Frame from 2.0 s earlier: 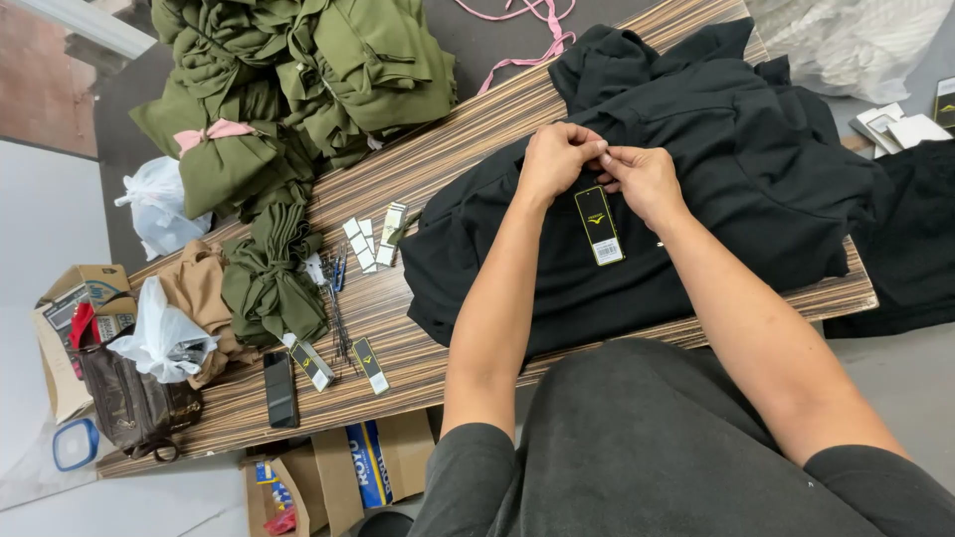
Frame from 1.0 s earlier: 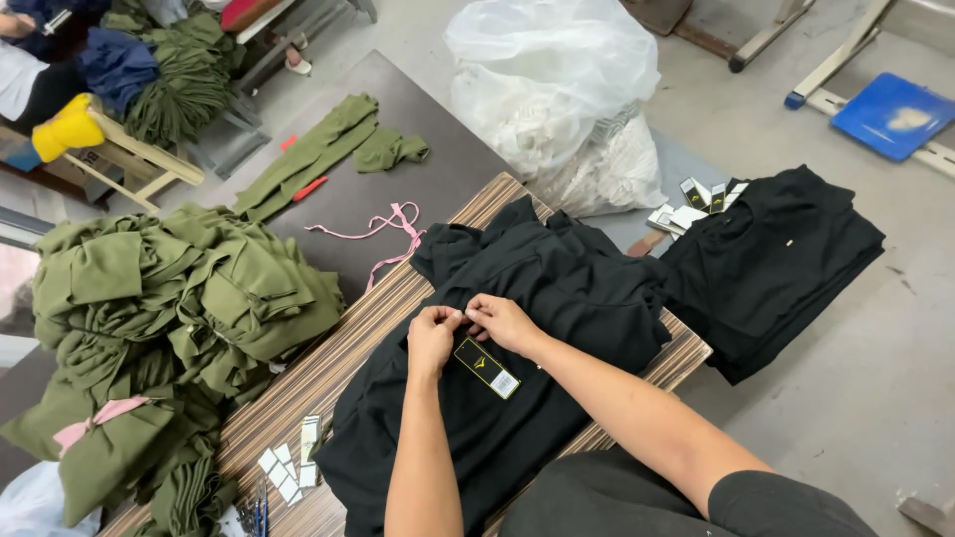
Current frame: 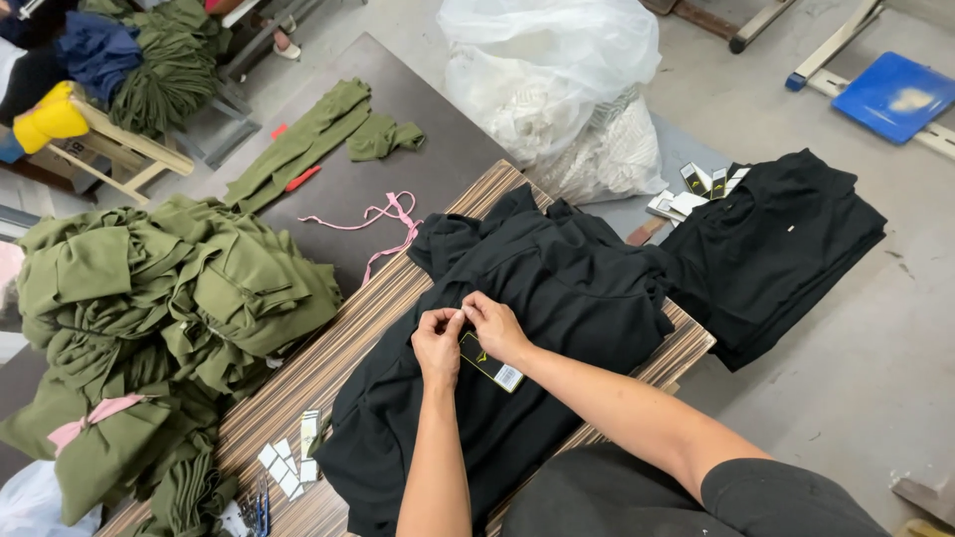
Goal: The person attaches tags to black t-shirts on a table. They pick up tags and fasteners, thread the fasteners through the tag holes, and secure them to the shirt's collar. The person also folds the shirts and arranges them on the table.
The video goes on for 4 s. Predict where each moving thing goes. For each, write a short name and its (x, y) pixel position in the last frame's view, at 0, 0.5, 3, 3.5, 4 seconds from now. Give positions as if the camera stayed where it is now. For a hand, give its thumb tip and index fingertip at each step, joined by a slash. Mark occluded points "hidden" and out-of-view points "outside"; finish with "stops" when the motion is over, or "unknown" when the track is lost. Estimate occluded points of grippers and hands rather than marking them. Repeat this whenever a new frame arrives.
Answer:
black t-shirt: (489, 380) (496, 366) (906, 363) (790, 197) (754, 255)
left hand: (463, 313)/(458, 312) (448, 307)/(436, 301) (711, 388)/(696, 381) (698, 202)/(686, 198) (804, 377)/(768, 368)

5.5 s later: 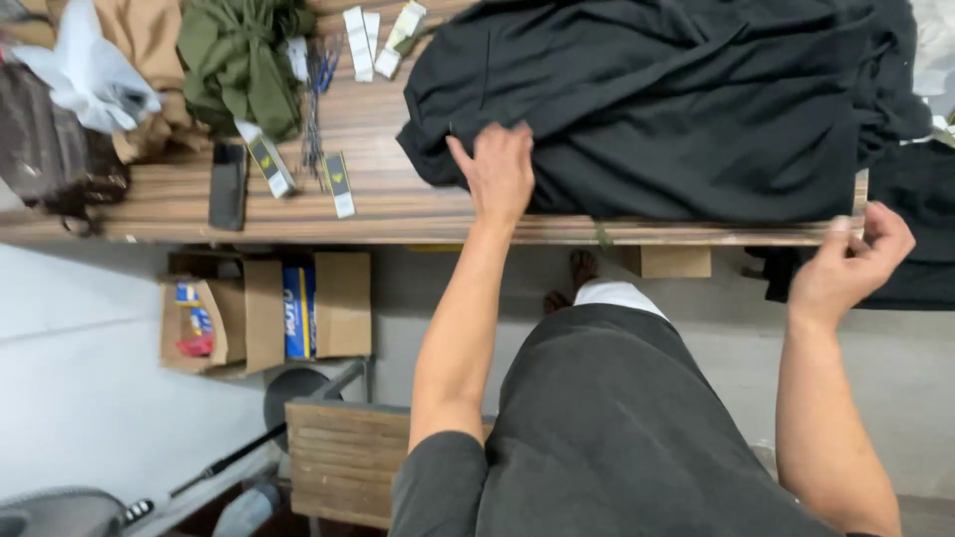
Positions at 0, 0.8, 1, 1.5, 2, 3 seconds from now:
black t-shirt: (642, 119) (619, 145) (595, 187) (444, 118) (611, 163) (635, 141)
left hand: (526, 142)/(529, 133) (504, 165)/(507, 184) (486, 154)/(524, 175) (393, 12)/outside (704, 67)/(711, 65) (470, 240)/(475, 230)
right hand: (848, 224)/(868, 212) (674, 297)/(640, 286) (706, 392)/(643, 362) unknown

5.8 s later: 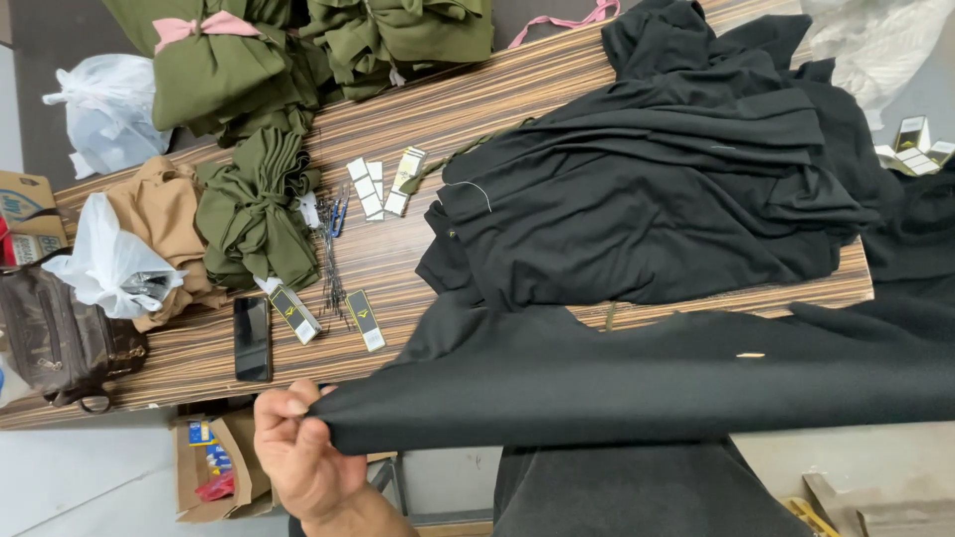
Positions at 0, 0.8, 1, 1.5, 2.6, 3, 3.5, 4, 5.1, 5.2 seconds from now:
black t-shirt: (657, 380) (637, 158) (627, 249) (623, 249) (621, 243) (610, 242) (607, 243) (590, 240) stops
white paneled hang tag: (364, 186) (364, 186) (364, 186) (364, 186) (364, 186) (364, 186) (364, 186) hidden (487, 296) (496, 289)
left hand: (315, 424)/(299, 414) (313, 300)/(300, 282) (415, 341)/(405, 329) (435, 352)/(430, 342) (587, 182)/(577, 140) (589, 184)/(583, 140) (385, 209)/(361, 219) (361, 231)/(369, 227) (392, 296)/(395, 295) (375, 304)/(370, 309)

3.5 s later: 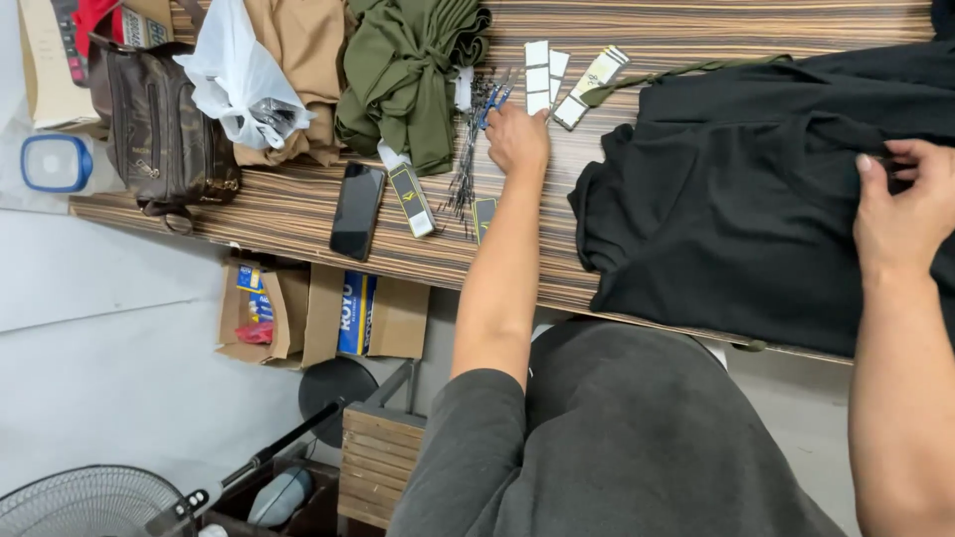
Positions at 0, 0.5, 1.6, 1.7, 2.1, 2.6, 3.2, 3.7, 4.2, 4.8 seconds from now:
black and yellow hang tag: (483, 219) (483, 219) (483, 219) (483, 219) (496, 220) (523, 212) (675, 248) (684, 264) (682, 268) (682, 272)
black and yellow hang tag: hidden hidden hidden hidden hidden (537, 245) (515, 237) (527, 213) stops
white paneled hang tag: (537, 78) hidden (639, 245) (652, 241) (640, 254) (652, 239) hidden hidden hidden hidden
left hand: (545, 109)/(510, 113) (514, 126)/(522, 125) (545, 211)/(541, 211) (515, 214)/(503, 217) (505, 234)/(491, 241) (521, 222)/(512, 217) (538, 238)/(514, 234) (465, 177)/(452, 178) (445, 165)/(445, 168) (439, 169)/(439, 177)
right hand: (869, 158)/(895, 144) (809, 239)/(808, 232) (642, 227)/(635, 229) (651, 227)/(648, 223) (635, 238)/(635, 236) (648, 227)/(651, 219) (673, 233)/(677, 216) (683, 251)/(682, 214) (679, 252)/(676, 220) (679, 251)/(669, 222)

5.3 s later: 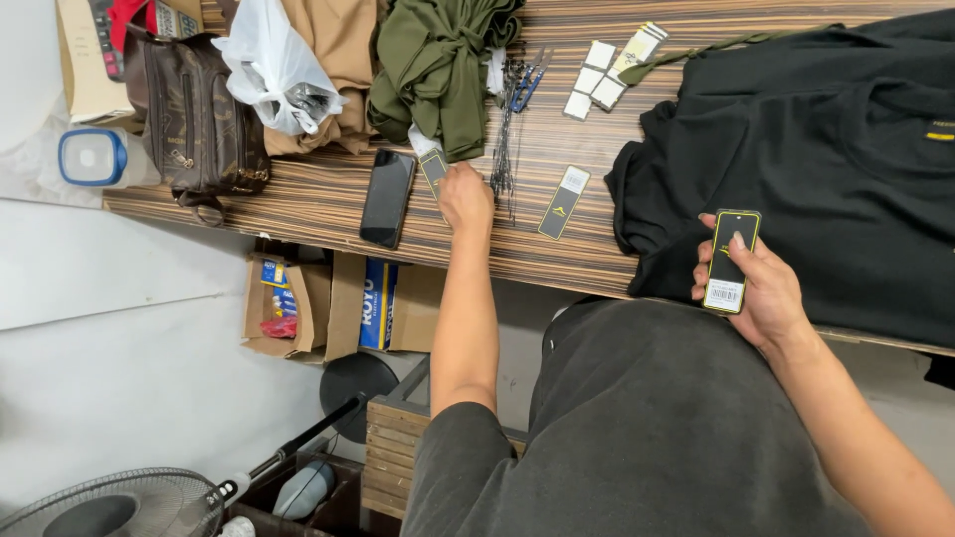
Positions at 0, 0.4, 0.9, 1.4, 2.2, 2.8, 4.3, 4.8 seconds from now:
black and yellow hang tag: (731, 261) (748, 258) (786, 232) outside outside outside outside outside
white paneled hang tag: hidden hidden hidden hidden hidden hidden (907, 319) (917, 300)
thin black tag fastener: hidden (461, 157) (679, 195) (809, 226) outside outside outside (952, 213)
left hand: (468, 183)/(468, 179) (466, 153)/(465, 151) (671, 190)/(663, 167) (808, 229)/(800, 206) outside outside outside (939, 220)/(941, 212)
right hand: (732, 235)/(706, 219) (732, 234)/(707, 222) (703, 229)/(705, 205) (807, 235)/(809, 231) outside/(938, 254) outside outside/(948, 232) outside/(954, 208)

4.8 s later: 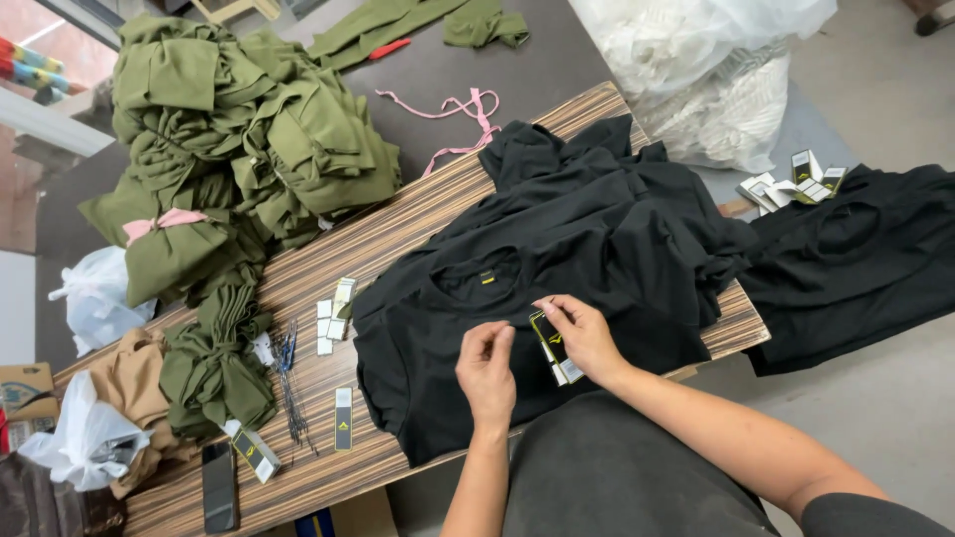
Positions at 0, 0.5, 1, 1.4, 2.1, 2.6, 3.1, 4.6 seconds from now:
black and yellow hang tag: (557, 348) (550, 353) (537, 355) (536, 334) stops
white paneled hang tag: (558, 371) (549, 375) (540, 363) (533, 355) hidden hidden hidden hidden
thin black tag fastener: (522, 315) (531, 316) (515, 318) (514, 300) (490, 292) (479, 292) (486, 286) (489, 279)
left hand: (508, 327)/(504, 323) (527, 326)/(521, 317) (487, 318)/(488, 316) (482, 309)/(475, 309) (474, 299)/(475, 302) (471, 298)/(474, 298) (475, 299)/(478, 299) (483, 286)/(481, 280)
right hand: (545, 302)/(536, 305) (542, 303)/(536, 311) (540, 302)/(533, 306) (548, 286)/(541, 287) (510, 270)/(503, 275) (483, 276)/(493, 275) (496, 269)/(499, 275) (493, 282)/(494, 279)

